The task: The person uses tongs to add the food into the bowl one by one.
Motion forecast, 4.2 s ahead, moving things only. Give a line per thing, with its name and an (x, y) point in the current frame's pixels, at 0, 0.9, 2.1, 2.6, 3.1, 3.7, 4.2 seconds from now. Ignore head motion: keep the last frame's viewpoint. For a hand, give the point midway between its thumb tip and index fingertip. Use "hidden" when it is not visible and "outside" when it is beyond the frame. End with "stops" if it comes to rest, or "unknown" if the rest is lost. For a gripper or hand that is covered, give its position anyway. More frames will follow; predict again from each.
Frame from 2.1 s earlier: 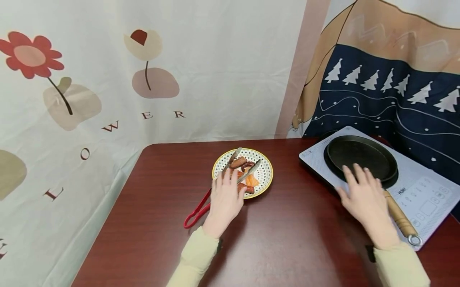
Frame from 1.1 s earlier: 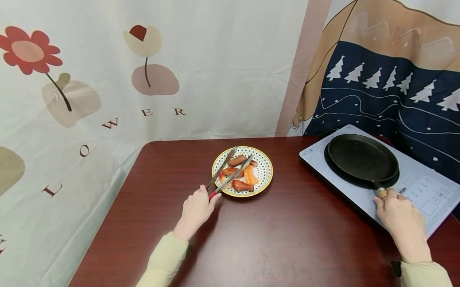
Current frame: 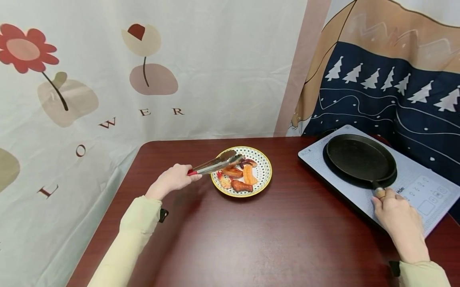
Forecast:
red-handled metal tongs: (205, 168) (206, 170) (224, 163) (254, 157) (290, 154) (310, 152) (315, 153)
brown pork rib piece: (236, 159) (238, 157) (258, 146) (291, 143) (327, 143) (342, 140) (344, 141)
left hand: (189, 179) (192, 182) (209, 174) (237, 168) (270, 163) (292, 163) (299, 161)

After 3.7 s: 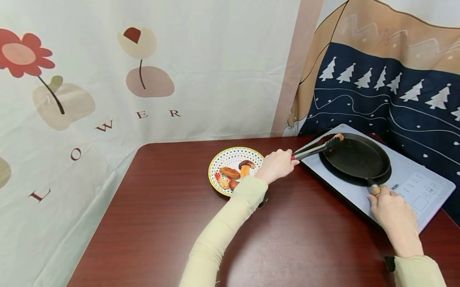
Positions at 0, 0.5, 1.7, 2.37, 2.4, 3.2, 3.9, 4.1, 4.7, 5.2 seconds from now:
red-handled metal tongs: (306, 151) (311, 152) (304, 150) (264, 164) (261, 165) (220, 173) (216, 173) (217, 172) (213, 174) (218, 172)
left hand: (288, 162) (295, 160) (286, 161) (249, 174) (247, 175) (206, 181) (203, 184) (203, 182) (199, 185) (203, 183)

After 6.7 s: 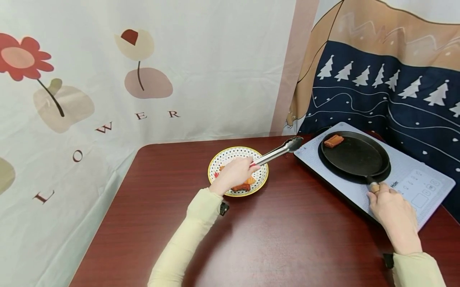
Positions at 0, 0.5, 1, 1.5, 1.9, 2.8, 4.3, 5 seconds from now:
red-handled metal tongs: (264, 158) (294, 157) (311, 159) (312, 160) (309, 155) (291, 155) (210, 180) (195, 177)
dark red octopus tentacle: (289, 149) (318, 151) (333, 153) stops
left hand: (249, 169) (278, 168) (296, 169) (297, 170) (294, 163) (275, 169) (192, 191) (174, 186)

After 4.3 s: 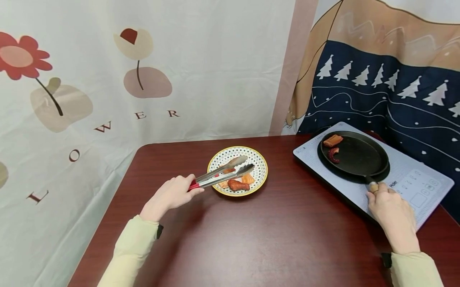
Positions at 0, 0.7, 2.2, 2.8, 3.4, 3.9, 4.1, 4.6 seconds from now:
red-handled metal tongs: (209, 179) (194, 176) (198, 171) (211, 170) (234, 169) (264, 164) (274, 163) (295, 159)
glazed chicken wing: (228, 171) (228, 171) (228, 162) (242, 158) (265, 156) (297, 151) (306, 149) (328, 148)
left hand: (191, 191) (173, 186) (179, 181) (193, 180) (216, 179) (244, 174) (254, 173) (274, 169)

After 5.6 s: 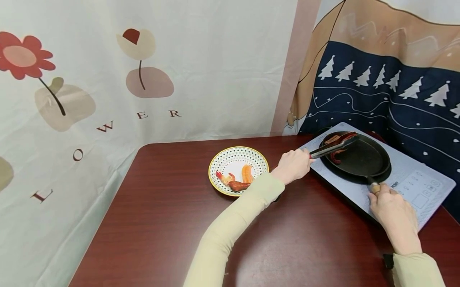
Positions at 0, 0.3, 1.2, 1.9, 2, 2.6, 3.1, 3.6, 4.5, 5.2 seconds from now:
red-handled metal tongs: (322, 151) (326, 148) (334, 146) (334, 151) (333, 152) (331, 153) (329, 149) (306, 157) (253, 175) (218, 185)
left hand: (303, 161) (310, 158) (321, 156) (320, 161) (319, 162) (317, 163) (312, 161) (289, 168) (234, 187) (197, 196)

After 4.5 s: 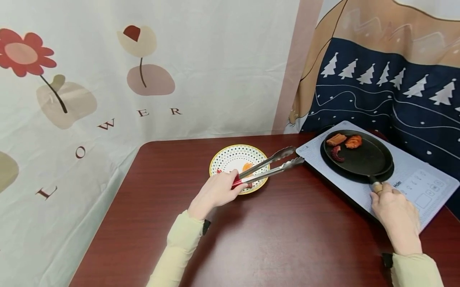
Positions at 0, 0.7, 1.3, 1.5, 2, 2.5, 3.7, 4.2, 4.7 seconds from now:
red-handled metal tongs: (254, 174) (218, 183) (204, 185) (202, 185) (198, 185) (198, 181) (203, 184) (205, 177) (214, 175)
brown chicken drumstick: (247, 186) (247, 186) (247, 186) (247, 186) (247, 186) (238, 178) (239, 178) (242, 168) (251, 166)
left hand: (235, 186) (198, 194) (182, 196) (179, 196) (176, 195) (175, 192) (181, 194) (182, 188) (192, 186)

